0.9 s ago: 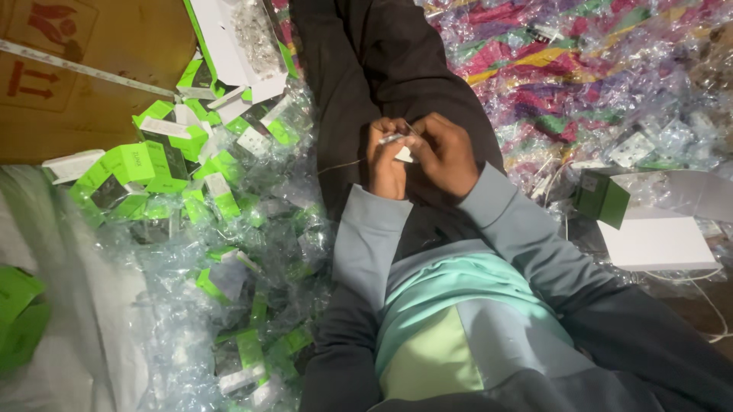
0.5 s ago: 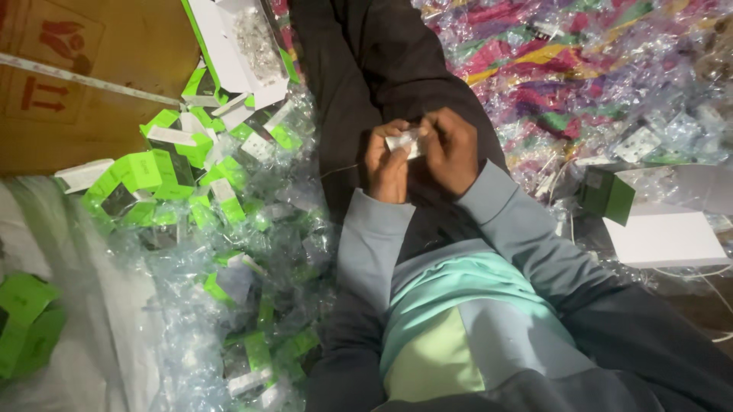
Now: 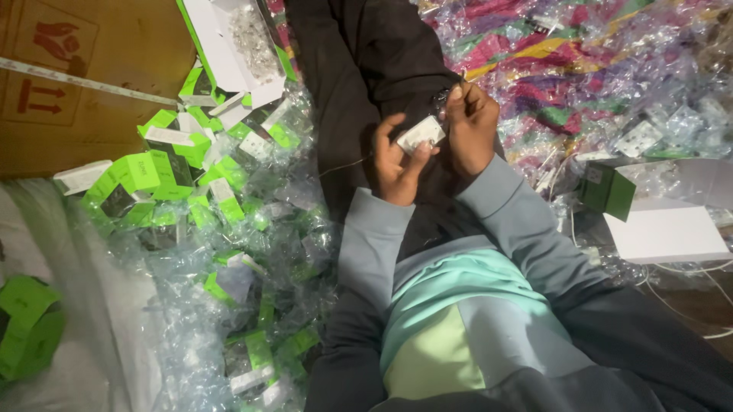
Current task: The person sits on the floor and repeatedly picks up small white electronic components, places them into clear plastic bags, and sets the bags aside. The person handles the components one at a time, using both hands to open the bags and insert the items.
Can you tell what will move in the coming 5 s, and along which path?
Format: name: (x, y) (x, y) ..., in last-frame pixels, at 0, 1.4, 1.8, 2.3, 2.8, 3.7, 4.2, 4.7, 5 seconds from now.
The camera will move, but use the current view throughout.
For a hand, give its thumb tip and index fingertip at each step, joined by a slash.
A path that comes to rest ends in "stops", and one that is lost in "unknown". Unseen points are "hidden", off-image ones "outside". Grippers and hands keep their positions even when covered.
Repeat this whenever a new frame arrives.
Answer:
white socket module: (420, 135) (410, 120) (419, 126) (410, 126) (430, 150) (439, 159) (458, 166) hidden hidden
clear plastic bag: (434, 114) (421, 109) (434, 116) (415, 121) (438, 162) (441, 179) (406, 126) (406, 126) hidden
left hand: (428, 148)/(413, 123) (396, 126)/(407, 116) (397, 126)/(413, 123) (390, 126)/(405, 125) (406, 133)/(413, 157) (415, 169)/(404, 183) (369, 128)/(373, 142) (372, 130)/(381, 141) (189, 264)/(204, 246)
right hand: (455, 85)/(449, 108) (418, 142)/(418, 137) (504, 174)/(514, 152) (406, 148)/(402, 104) (446, 161)/(447, 154) (449, 142)/(461, 145) (472, 159)/(487, 155) outside (515, 82)/(518, 72)

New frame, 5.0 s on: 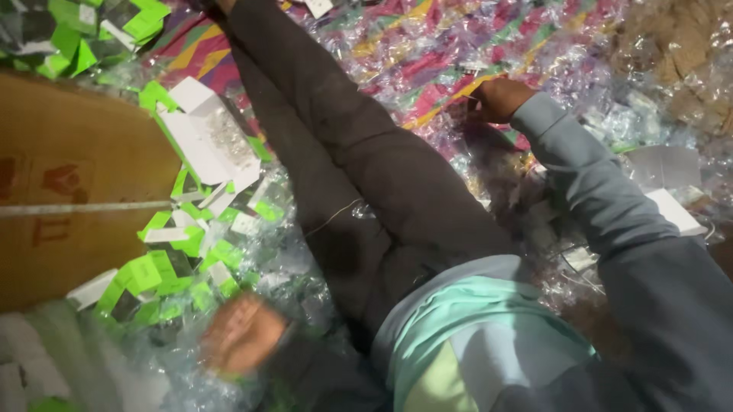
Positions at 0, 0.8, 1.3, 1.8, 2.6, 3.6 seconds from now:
white component in plastic wrap: hidden hidden hidden (513, 208) (508, 193) (522, 204)
left hand: (198, 353)/(210, 332) (355, 206)/(360, 207) (358, 207)/(361, 207) (364, 206)/(368, 207) (370, 204)/(373, 205) (373, 204)/(376, 204)
right hand: (465, 118)/(466, 109) (528, 209)/(525, 193) (513, 212)/(510, 202) (522, 206)/(507, 194) (520, 199)/(510, 188) (515, 210)/(519, 199)

